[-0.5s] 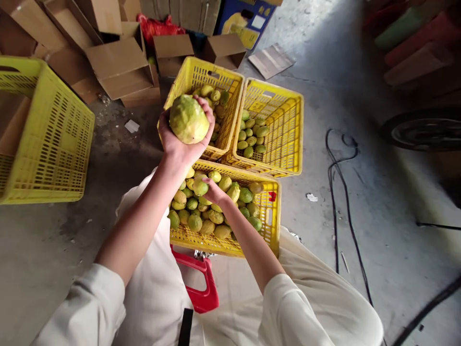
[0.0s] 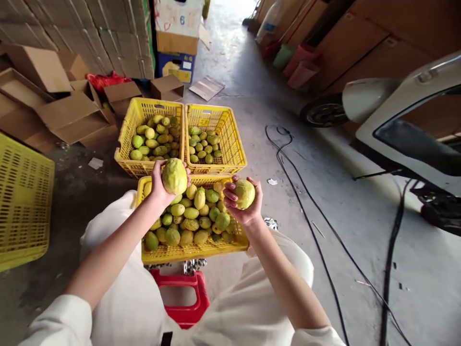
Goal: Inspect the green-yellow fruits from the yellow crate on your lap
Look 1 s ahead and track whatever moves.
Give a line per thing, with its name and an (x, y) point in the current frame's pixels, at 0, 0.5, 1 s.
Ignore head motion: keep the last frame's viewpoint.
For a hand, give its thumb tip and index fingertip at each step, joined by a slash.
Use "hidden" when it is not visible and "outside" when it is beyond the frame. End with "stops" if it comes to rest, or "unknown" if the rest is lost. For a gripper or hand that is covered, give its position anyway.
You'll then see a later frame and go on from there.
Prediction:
large bumpy green-yellow fruit: (174, 176) (194, 201) (192, 197)
round yellow-green fruit: (244, 193) (237, 203) (230, 201)
left hand: (168, 159)/(181, 160) (198, 178)/(204, 190) (196, 182)/(202, 187)
right hand: (245, 177)/(238, 180) (235, 182)/(228, 192) (228, 182)/(225, 190)

